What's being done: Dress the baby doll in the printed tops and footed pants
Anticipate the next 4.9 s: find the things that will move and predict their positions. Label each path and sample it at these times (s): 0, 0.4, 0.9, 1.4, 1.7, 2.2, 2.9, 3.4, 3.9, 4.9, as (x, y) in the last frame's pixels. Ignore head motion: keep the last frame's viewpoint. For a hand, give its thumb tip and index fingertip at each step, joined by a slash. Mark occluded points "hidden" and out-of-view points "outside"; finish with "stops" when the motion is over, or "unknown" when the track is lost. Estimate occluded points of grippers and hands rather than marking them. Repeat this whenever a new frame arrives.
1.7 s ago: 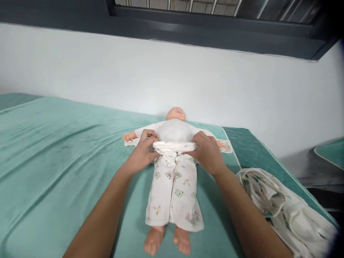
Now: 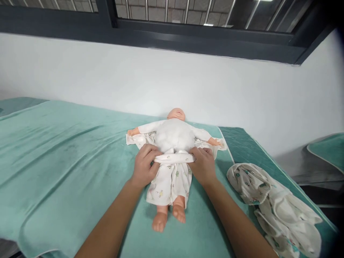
white pants with green bear print: (171, 176) (171, 180) (171, 179) (175, 172) (177, 173) (176, 177) (179, 186) outside hidden hidden
left hand: (158, 157)/(163, 157) (159, 159)/(165, 157) (161, 156)/(167, 154) (166, 157)/(171, 155) (163, 171)/(169, 169) (163, 173)/(169, 171) (176, 221)/(171, 197) unknown
right hand: (189, 155)/(189, 156) (188, 165)/(186, 165) (181, 174)/(185, 163) (190, 160)/(190, 157) (193, 163)/(191, 160) (180, 217)/(187, 185) (186, 214)/(193, 196) unknown

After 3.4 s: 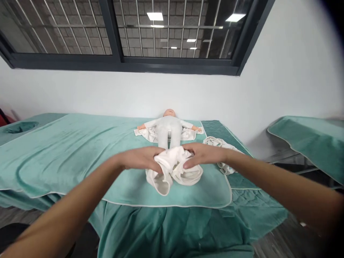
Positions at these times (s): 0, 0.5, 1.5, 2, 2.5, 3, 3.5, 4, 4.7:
baby doll with white cloth body: (169, 127) (169, 127) (169, 127) (169, 127) (169, 127) (169, 127) (170, 129) (141, 125) (114, 130)
white pants with green bear print: (173, 166) (184, 165) (187, 109) (206, 109) (162, 129) (145, 154) (148, 160) stops
left hand: (164, 174)/(171, 166) (162, 80)/(150, 93) (189, 32)/(174, 47) (202, 130)/(198, 124) (164, 105)/(159, 108) (156, 134)/(150, 134) (168, 131)/(171, 134) (130, 122)/(134, 127) (102, 130)/(100, 135)
right hand: (184, 167)/(182, 161) (186, 87)/(190, 104) (193, 78)/(195, 70) (221, 46)/(217, 49) (200, 139)/(203, 141) (188, 133)/(188, 130) (170, 114)/(178, 114) (142, 111)/(151, 110) (133, 118)/(138, 121)

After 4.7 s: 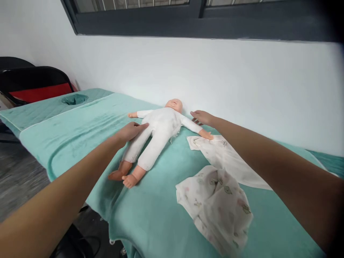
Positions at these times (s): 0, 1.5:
white top with pale print: (231, 159) outside

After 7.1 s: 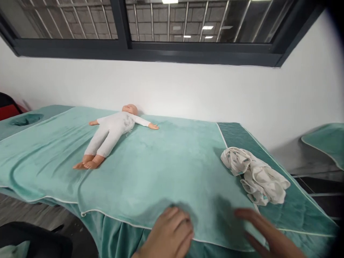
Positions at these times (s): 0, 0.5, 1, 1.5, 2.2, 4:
white top with teal print: (262, 180) (259, 179) (178, 174) (176, 177) (174, 173) (183, 170)
white pants with teal print: (235, 160) (232, 156) (171, 156) (167, 157) hidden hidden
left hand: (193, 233)/(193, 232) (197, 181)/(198, 171) (175, 166)/(175, 154) (172, 165)/(174, 158) (156, 157)/(164, 151) (157, 157)/(161, 151)

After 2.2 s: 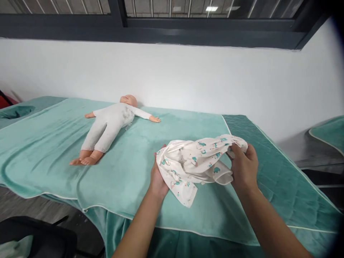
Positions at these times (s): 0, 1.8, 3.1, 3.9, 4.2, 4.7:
white top with teal print: (180, 171) (190, 167) (190, 167) (194, 174) (200, 158) (208, 149)
white pants with teal print: hidden hidden (273, 164) outside stops
left hand: (158, 152)/(167, 145) (160, 153)/(163, 145) (161, 153)/(165, 146) (174, 156)/(175, 150) (169, 127)/(175, 123) (194, 116)/(197, 110)

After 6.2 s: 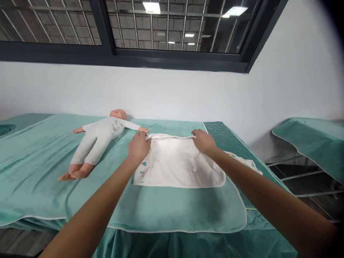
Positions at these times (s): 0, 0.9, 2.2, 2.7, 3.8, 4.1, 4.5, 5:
white top with teal print: (176, 162) (173, 159) (174, 153) (175, 153) (174, 153) (171, 152) stops
left hand: (150, 138)/(147, 136) (165, 142)/(161, 135) (169, 137)/(161, 134) (169, 138)/(160, 134) (169, 138)/(165, 134) (145, 148)/(145, 143) (135, 142)/(140, 142) (135, 141)/(141, 137)
right hand: (195, 138)/(192, 134) (178, 144)/(181, 137) (175, 139)/(179, 133) (175, 139)/(179, 132) (173, 139)/(172, 136) (174, 140)/(172, 135) (157, 135)/(161, 131) (159, 134)/(160, 131)

